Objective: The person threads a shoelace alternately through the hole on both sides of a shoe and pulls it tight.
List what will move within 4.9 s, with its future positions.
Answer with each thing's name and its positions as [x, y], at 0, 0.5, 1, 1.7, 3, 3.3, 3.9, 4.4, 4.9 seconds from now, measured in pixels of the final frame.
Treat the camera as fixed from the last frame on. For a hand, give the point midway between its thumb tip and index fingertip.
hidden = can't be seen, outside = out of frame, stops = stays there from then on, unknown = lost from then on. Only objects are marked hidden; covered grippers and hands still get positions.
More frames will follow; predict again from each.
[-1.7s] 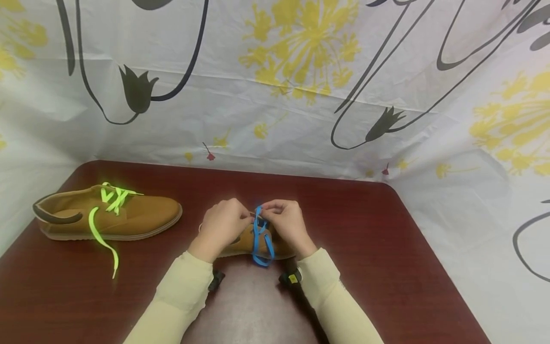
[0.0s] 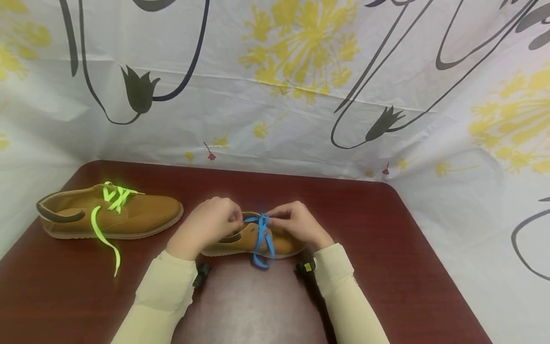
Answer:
blue shoelace: [262, 235] [262, 229] [241, 224] [216, 234] [264, 217] [265, 227] [265, 221] [266, 224] [265, 226]
left hand: [245, 225] [226, 233] [186, 245] [122, 275] [249, 225] [257, 223] [256, 228] [258, 238] [257, 238]
right hand: [271, 221] [271, 220] [271, 219] [271, 220] [246, 210] [262, 212] [266, 211] [264, 216] [260, 223]

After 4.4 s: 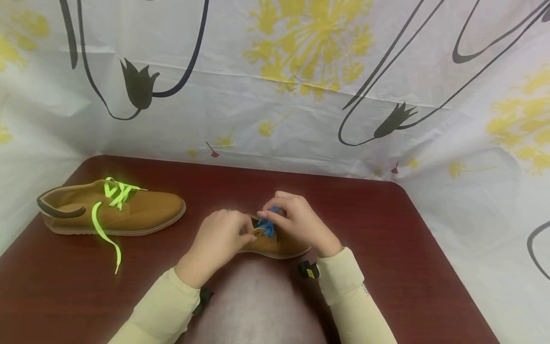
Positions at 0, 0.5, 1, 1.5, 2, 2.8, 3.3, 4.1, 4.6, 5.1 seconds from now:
blue shoelace: [268, 225] [267, 227] [268, 229] [268, 231] [268, 229] [265, 224] [264, 225] [253, 243] [247, 257] [247, 252]
left hand: [259, 239] [258, 239] [259, 236] [264, 232] [265, 232] [258, 227] [255, 228] [243, 280] [226, 331] [225, 301]
right hand: [266, 216] [261, 224] [260, 224] [265, 225] [264, 218] [280, 227] [276, 241] stops

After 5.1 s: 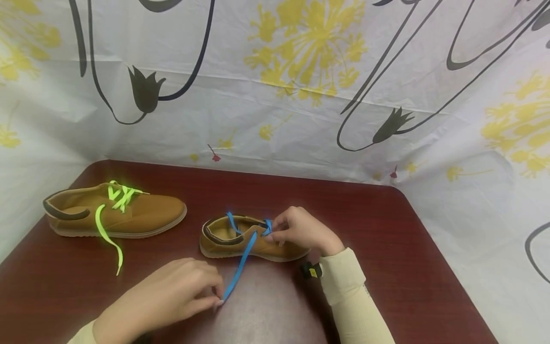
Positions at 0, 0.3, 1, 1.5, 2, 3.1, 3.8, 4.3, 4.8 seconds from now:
left hand: [224, 301] [231, 270] [235, 218] [248, 204] [250, 205] [259, 223] [259, 222] [258, 219] [252, 217]
right hand: [274, 242] [274, 242] [273, 242] [276, 239] [272, 219] [265, 214] [264, 213] [262, 210] [266, 203]

